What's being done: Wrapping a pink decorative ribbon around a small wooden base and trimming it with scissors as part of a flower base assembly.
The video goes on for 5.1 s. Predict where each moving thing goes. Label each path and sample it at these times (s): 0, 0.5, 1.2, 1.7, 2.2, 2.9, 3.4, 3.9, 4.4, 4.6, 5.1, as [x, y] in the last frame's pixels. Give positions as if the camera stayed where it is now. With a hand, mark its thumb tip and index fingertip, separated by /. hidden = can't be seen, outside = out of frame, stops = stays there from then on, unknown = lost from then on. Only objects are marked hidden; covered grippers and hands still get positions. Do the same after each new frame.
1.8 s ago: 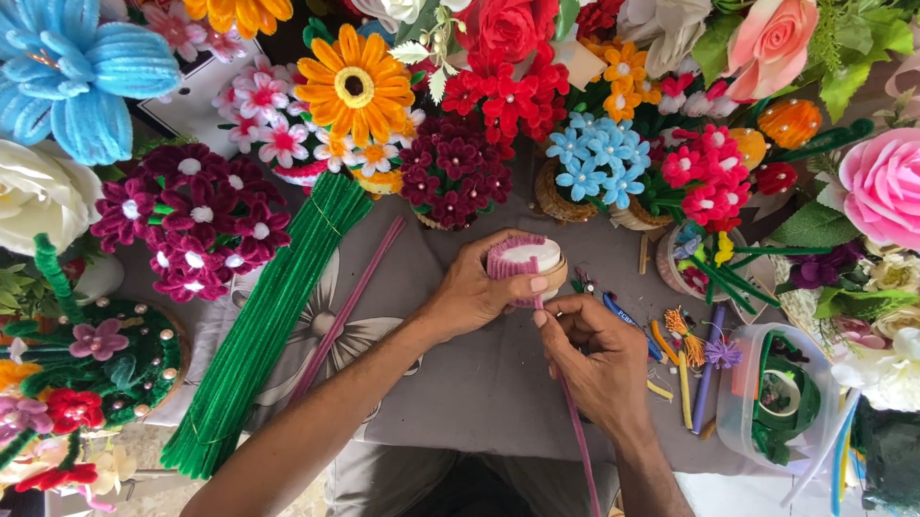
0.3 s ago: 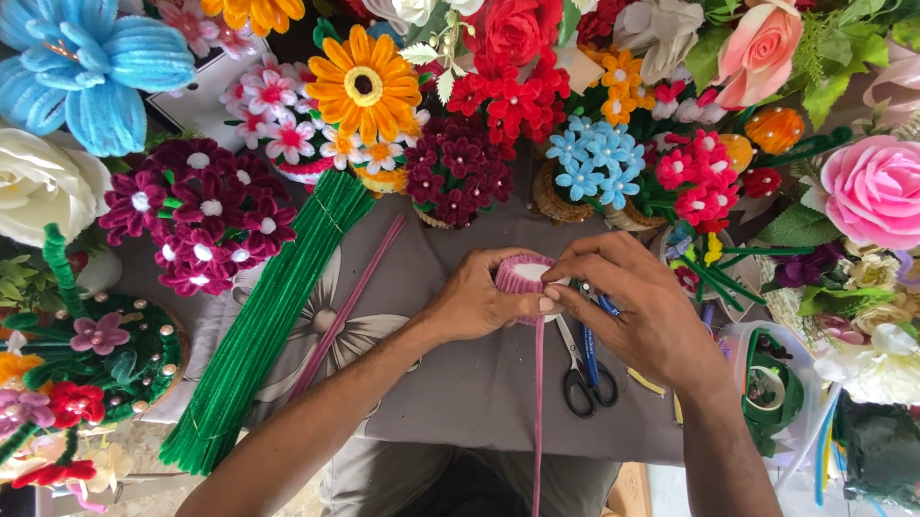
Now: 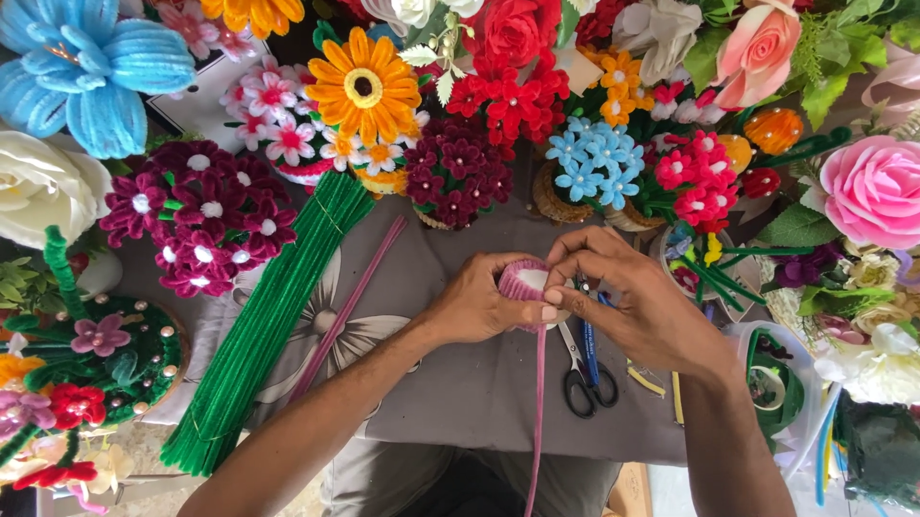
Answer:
small round white base with tan band and pink wrapping: [528, 287] [520, 260] [529, 264] [546, 297] [534, 285] [527, 273] stops
pink pipe cleaner: [539, 402] [548, 379] [562, 313] [612, 321] [637, 313] [636, 283] [636, 284] [636, 286] [647, 295] stops
blue-handled wire cutters: [592, 325] [592, 325] [592, 325] [592, 325] [592, 325] [614, 343] [597, 334] [598, 338] [582, 337] [581, 328] [581, 328]
left hand: [551, 311]/[545, 296] [534, 260]/[542, 241] [536, 256]/[546, 247] [554, 321]/[563, 267] [544, 297]/[545, 263] [535, 281]/[537, 252] [537, 285]/[539, 254] [539, 289]/[539, 253] [535, 280]/[535, 247] [537, 282]/[538, 247] [545, 288]/[541, 248]
right hand: [556, 296]/[546, 297] [549, 303]/[555, 301] [547, 291]/[541, 290] [572, 322]/[568, 329] [579, 360]/[635, 312] [603, 361]/[577, 335] [596, 352]/[567, 344] [596, 345]/[574, 370] [567, 362]/[599, 313] [560, 357]/[593, 305] [564, 299]/[570, 287]

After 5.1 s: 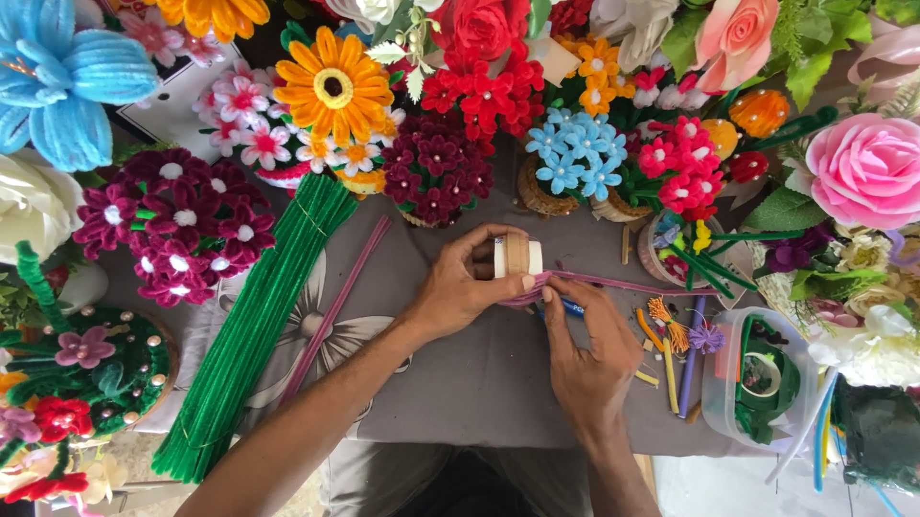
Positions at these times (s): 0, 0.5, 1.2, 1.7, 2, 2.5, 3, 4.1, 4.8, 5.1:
small round white base with tan band and pink wrapping: [517, 266] [521, 269] [523, 266] [513, 266] [512, 262] [505, 258] [505, 259] [507, 277] [508, 287] [507, 267]
pink pipe cleaner: [632, 286] [632, 286] [636, 286] [644, 294] [639, 266] [564, 343] [560, 342] [518, 378] [510, 390] [536, 375]
left hand: [530, 282]/[526, 242] [536, 290]/[530, 236] [537, 291]/[533, 229] [529, 274]/[531, 244] [533, 280]/[530, 245] [531, 277]/[525, 242] [533, 276]/[528, 248] [535, 298]/[530, 282] [540, 312]/[527, 299] [535, 288]/[536, 263]
right hand: [548, 293]/[554, 281] [551, 289]/[552, 282] [571, 276]/[566, 275] [577, 270]/[577, 267] [616, 242]/[618, 240] [535, 303]/[539, 298] [530, 304]/[530, 301] [530, 288]/[525, 271] [535, 288]/[530, 297] [538, 282]/[545, 265]

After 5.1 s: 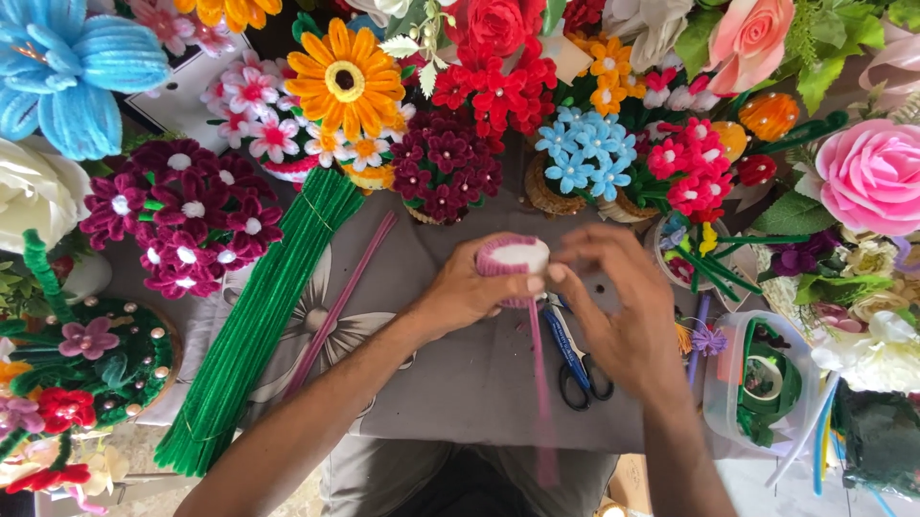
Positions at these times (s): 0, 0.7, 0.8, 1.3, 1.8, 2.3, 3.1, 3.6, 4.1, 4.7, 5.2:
small round white base with tan band and pink wrapping: [513, 264] [494, 242] [492, 241] [502, 250] [503, 254] [509, 261] [505, 248] [532, 274] [528, 295] [521, 268] [512, 261]
pink pipe cleaner: [540, 373] [544, 314] [553, 319] [527, 319] [557, 326] [580, 365] [558, 350] [615, 351] [629, 357] [615, 285] [620, 266]
blue-handled wire cutters: [562, 326] [562, 326] [562, 326] [562, 326] [562, 326] [562, 326] [562, 326] [562, 326] [562, 326] [562, 326] [588, 326]
left hand: [542, 286]/[542, 261] [515, 248]/[514, 236] [507, 236]/[518, 236] [518, 240]/[532, 236] [518, 250]/[533, 246] [525, 264]/[534, 243] [523, 241]/[532, 226] [535, 275]/[545, 246] [542, 329]/[550, 273] [532, 291]/[539, 246] [525, 275]/[529, 240]
right hand: [545, 281]/[553, 263] [535, 333]/[533, 338] [537, 342]/[548, 359] [526, 333]/[522, 329] [547, 342]/[564, 358] [799, 382]/[814, 360] [523, 279]/[518, 283] [556, 301]/[549, 301] [558, 329]/[549, 336] [554, 350]/[594, 301] [586, 342]/[562, 323]

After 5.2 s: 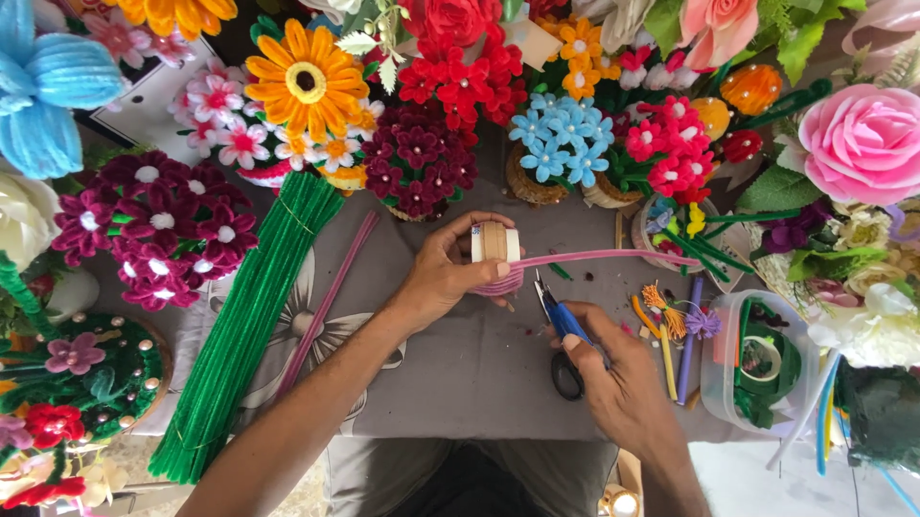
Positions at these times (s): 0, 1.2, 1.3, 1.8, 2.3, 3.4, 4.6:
pink pipe cleaner: [604, 254] [612, 260] [612, 260] [612, 260] [612, 260] [611, 233] [559, 367]
blue-handled wire cutters: [563, 317] [569, 311] [574, 321] [539, 312] stops
right hand: [572, 333]/[550, 315] [576, 325]/[565, 336] [566, 334]/[574, 308] [534, 328]/[559, 290] [529, 278]/[530, 273] [592, 226]/[587, 226] [508, 301]/[521, 295]

